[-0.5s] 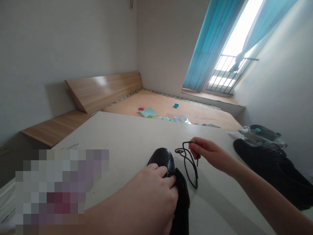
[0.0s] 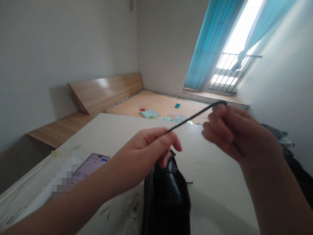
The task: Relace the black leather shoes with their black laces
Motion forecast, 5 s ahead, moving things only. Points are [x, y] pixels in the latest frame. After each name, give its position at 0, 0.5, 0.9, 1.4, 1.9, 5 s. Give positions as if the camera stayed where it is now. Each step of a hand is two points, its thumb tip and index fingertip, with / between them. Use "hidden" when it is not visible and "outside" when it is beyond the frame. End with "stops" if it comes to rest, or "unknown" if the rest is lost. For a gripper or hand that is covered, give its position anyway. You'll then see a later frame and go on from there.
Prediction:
black leather shoe: [167, 195] [167, 195] [167, 195] [169, 199] [168, 198] [171, 189]
black shoelace: [192, 117] [181, 108] [176, 144] [174, 146] [175, 144] [171, 144]
left hand: [176, 133]/[176, 153] [118, 93]/[119, 96] [141, 129]/[143, 122] [176, 174]/[177, 180] [173, 177]/[178, 178] unknown
right hand: [222, 104]/[217, 114] [231, 118]/[231, 115] [214, 122]/[216, 123] [189, 144]/[181, 143] [187, 171]/[190, 180] [182, 150]/[171, 161]

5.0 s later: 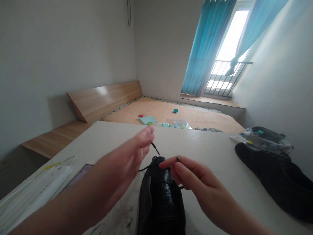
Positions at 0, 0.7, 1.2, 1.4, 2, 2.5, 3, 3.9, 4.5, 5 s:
black leather shoe: [161, 197] [161, 197] [161, 197] [161, 197] [151, 204] [152, 206] [148, 207] [148, 203] [159, 215] [162, 205]
black shoelace: [156, 155] [163, 147] [166, 163] [157, 168] [148, 165] [150, 165] [145, 175] [148, 159] [150, 162] [181, 150]
right hand: [171, 161]/[161, 172] [171, 154]/[178, 172] [160, 169]/[168, 176] [158, 173]/[155, 172] [163, 200]/[151, 196] [165, 194]/[151, 196] [161, 193]/[147, 191] [155, 192]/[150, 201] [156, 186]/[152, 193] [203, 127]/[215, 140]

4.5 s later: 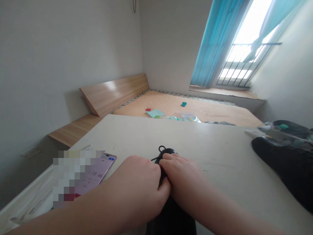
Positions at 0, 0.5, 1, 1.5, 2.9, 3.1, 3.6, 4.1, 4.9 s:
black leather shoe: [171, 201] [174, 192] [172, 192] [172, 192] [172, 192] [171, 198] [171, 199] [172, 200] [171, 193]
black shoelace: [160, 152] [196, 139] [216, 157] [192, 167] [205, 162] [205, 159] [195, 180] [206, 162] [208, 141]
left hand: [163, 176]/[153, 193] [173, 181]/[149, 189] [182, 148]/[188, 143] [172, 149]/[169, 155] [186, 159]/[191, 125] [185, 189]/[179, 149] unknown
right hand: [167, 175]/[163, 181] [224, 113]/[239, 128] [213, 130]/[214, 140] [173, 152]/[179, 154] [206, 137]/[210, 156] [212, 131]/[216, 143] [206, 155]/[222, 193] [228, 126]/[243, 169] [225, 102]/[218, 117]

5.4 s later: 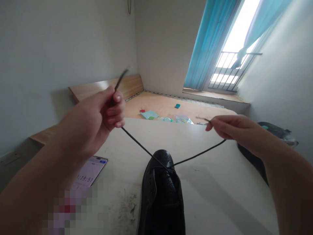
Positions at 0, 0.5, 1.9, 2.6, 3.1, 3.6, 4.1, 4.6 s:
black leather shoe: [163, 193] [163, 193] [163, 193] [164, 198] [167, 196] [168, 196] [169, 197] [159, 203]
black shoelace: [169, 168] [153, 164] [163, 171] [173, 176] [173, 176] [168, 173] [167, 168] [184, 161]
left hand: [118, 88]/[116, 103] [106, 92]/[98, 106] [144, 173]/[134, 186] [164, 175]/[145, 193] [154, 197]/[159, 184] [153, 188]/[151, 196] [160, 168]/[161, 179] [184, 158]/[191, 160]
right hand: [211, 122]/[206, 131] [184, 179]/[188, 183] [186, 183]/[183, 188] [186, 187]/[183, 185] [182, 178]/[183, 188] [179, 185]/[173, 190] [175, 171]/[172, 178] [175, 169]/[181, 172]

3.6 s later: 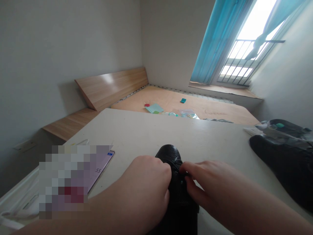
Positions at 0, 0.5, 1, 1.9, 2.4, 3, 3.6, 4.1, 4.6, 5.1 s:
black leather shoe: [178, 193] [181, 195] [183, 211] [173, 195] [176, 195] [175, 193] [174, 199] [174, 192] stops
black shoelace: [178, 170] [179, 164] [211, 160] [187, 168] [186, 170] [195, 155] [192, 143] [182, 163] [175, 170] [176, 171]
left hand: [162, 184]/[161, 192] [171, 164]/[172, 175] [211, 157]/[220, 160] [170, 167]/[170, 173] [178, 200]/[187, 177] [174, 206]/[181, 171] [189, 169]/[189, 172] [165, 109]/[163, 132] [156, 144]/[157, 155] [154, 173]/[154, 186]
right hand: [190, 182]/[183, 187] [187, 168]/[184, 176] [201, 171]/[207, 173] [196, 159]/[195, 170] [191, 177]/[189, 195] [202, 124]/[204, 150] [197, 117]/[195, 131] [222, 108]/[223, 115] [204, 176]/[207, 191] [207, 189]/[203, 205]

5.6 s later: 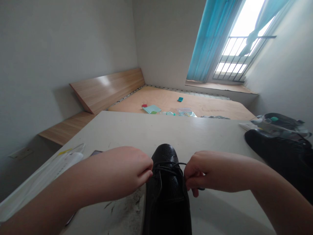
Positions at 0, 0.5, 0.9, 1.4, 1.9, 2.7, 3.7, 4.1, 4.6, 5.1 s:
black leather shoe: [168, 189] [172, 195] [173, 192] [172, 193] [174, 193] [178, 197] hidden hidden [174, 197] [175, 196]
black shoelace: [169, 168] [171, 169] [171, 170] [174, 173] [181, 188] [174, 178] [209, 162] [183, 175] [185, 192] [189, 210]
left hand: [151, 171]/[141, 184] [169, 181]/[150, 199] [154, 194]/[161, 180] [159, 192]/[162, 192] [155, 189]/[162, 187] [158, 181]/[166, 177] [203, 161]/[200, 168] [190, 146]/[191, 148] [168, 197]/[172, 196] [182, 209]/[178, 212]
right hand: [191, 186]/[196, 201] [196, 185]/[193, 196] [191, 182]/[181, 182] [192, 188]/[184, 196] [179, 182]/[185, 195] [182, 190]/[183, 199] unknown

